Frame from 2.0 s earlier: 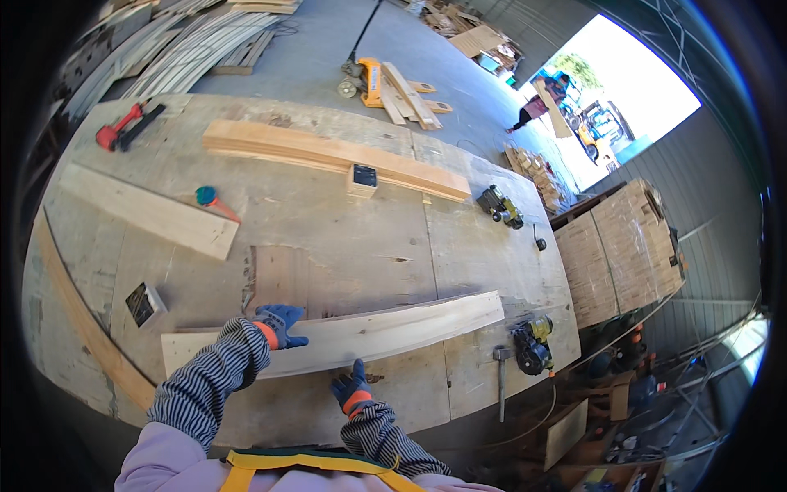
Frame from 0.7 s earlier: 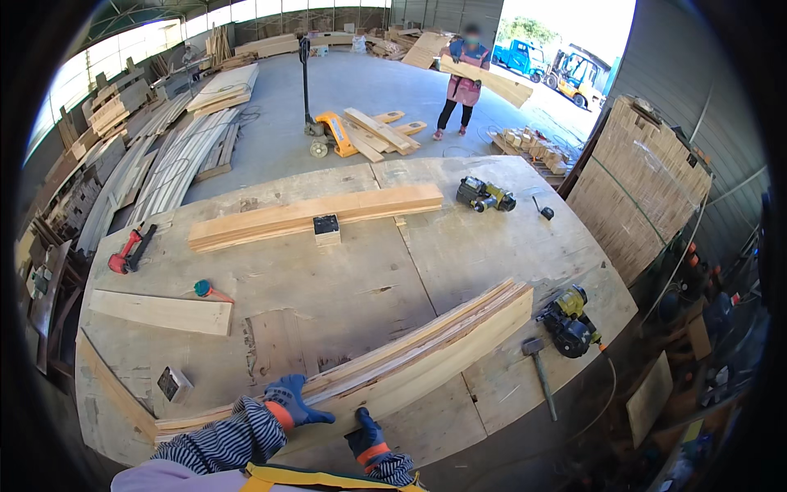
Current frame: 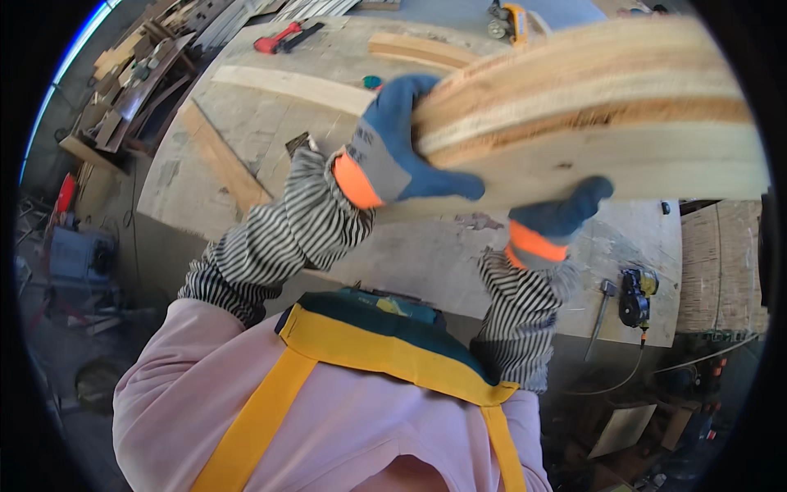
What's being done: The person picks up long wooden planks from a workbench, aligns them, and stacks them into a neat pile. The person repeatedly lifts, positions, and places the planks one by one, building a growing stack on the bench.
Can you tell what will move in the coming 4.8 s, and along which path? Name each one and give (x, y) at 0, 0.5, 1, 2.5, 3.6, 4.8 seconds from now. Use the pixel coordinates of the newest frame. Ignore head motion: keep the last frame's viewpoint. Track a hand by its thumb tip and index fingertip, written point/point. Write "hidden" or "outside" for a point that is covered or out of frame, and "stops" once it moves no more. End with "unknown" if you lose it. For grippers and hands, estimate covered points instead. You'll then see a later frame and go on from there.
stack of long pale wooden planks: (541, 135) (422, 103) (202, 109) (554, 155) (535, 214) (484, 198)
left hand: (466, 189)/(436, 88) (380, 198)/(332, 119) (311, 238)/(307, 208) (463, 193)/(460, 151) (499, 207)/(493, 196) (472, 183)/(463, 155)
right hand: (602, 188)/(589, 136) (476, 126)/(487, 59) (309, 241)/(362, 129) (531, 186)/(544, 179) (534, 223)/(527, 232) (513, 211)/(531, 198)

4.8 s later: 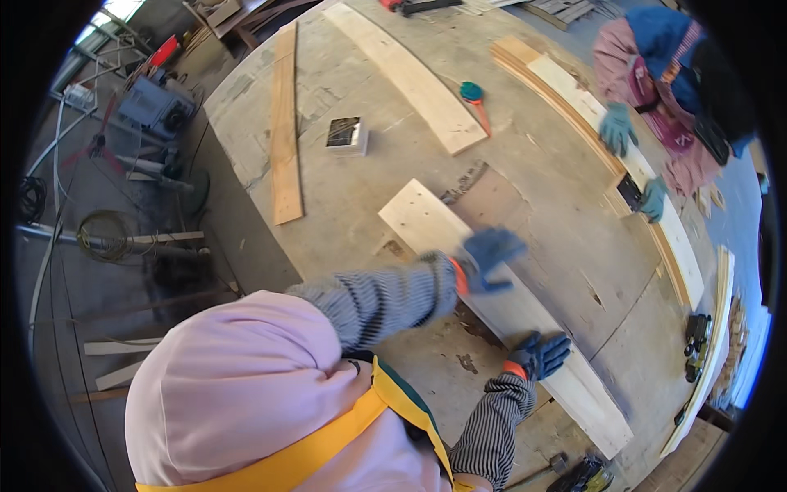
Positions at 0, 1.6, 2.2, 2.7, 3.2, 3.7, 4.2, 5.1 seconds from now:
stack of long pale wooden planks: (510, 307) (548, 353) (542, 337) (542, 340) (535, 346) stops
small box of dark nails: (347, 135) (516, 389) (520, 382) (527, 389) stops
left hand: (509, 283)/(521, 246) (496, 351)/(520, 330) (537, 315)/(554, 292) (534, 321)/(551, 297) (523, 326)/(543, 300) stops
right hand: (538, 332)/(566, 333) (512, 392)/(529, 392) (514, 383)/(532, 383) (582, 368)/(606, 368) (565, 364)/(588, 357) stops

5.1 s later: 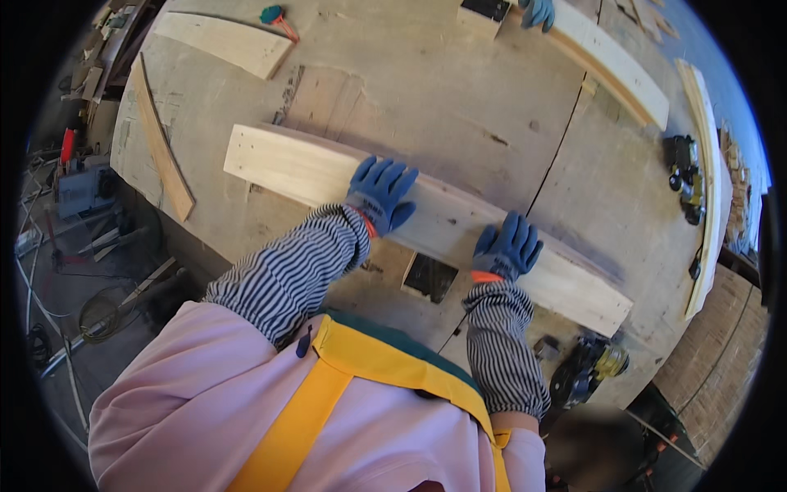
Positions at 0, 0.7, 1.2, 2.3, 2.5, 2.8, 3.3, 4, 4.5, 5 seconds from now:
stack of long pale wooden planks: (433, 215) (430, 212) (429, 213) (430, 212) (430, 212) (430, 212) (430, 212) (438, 216) (450, 219) (448, 224)

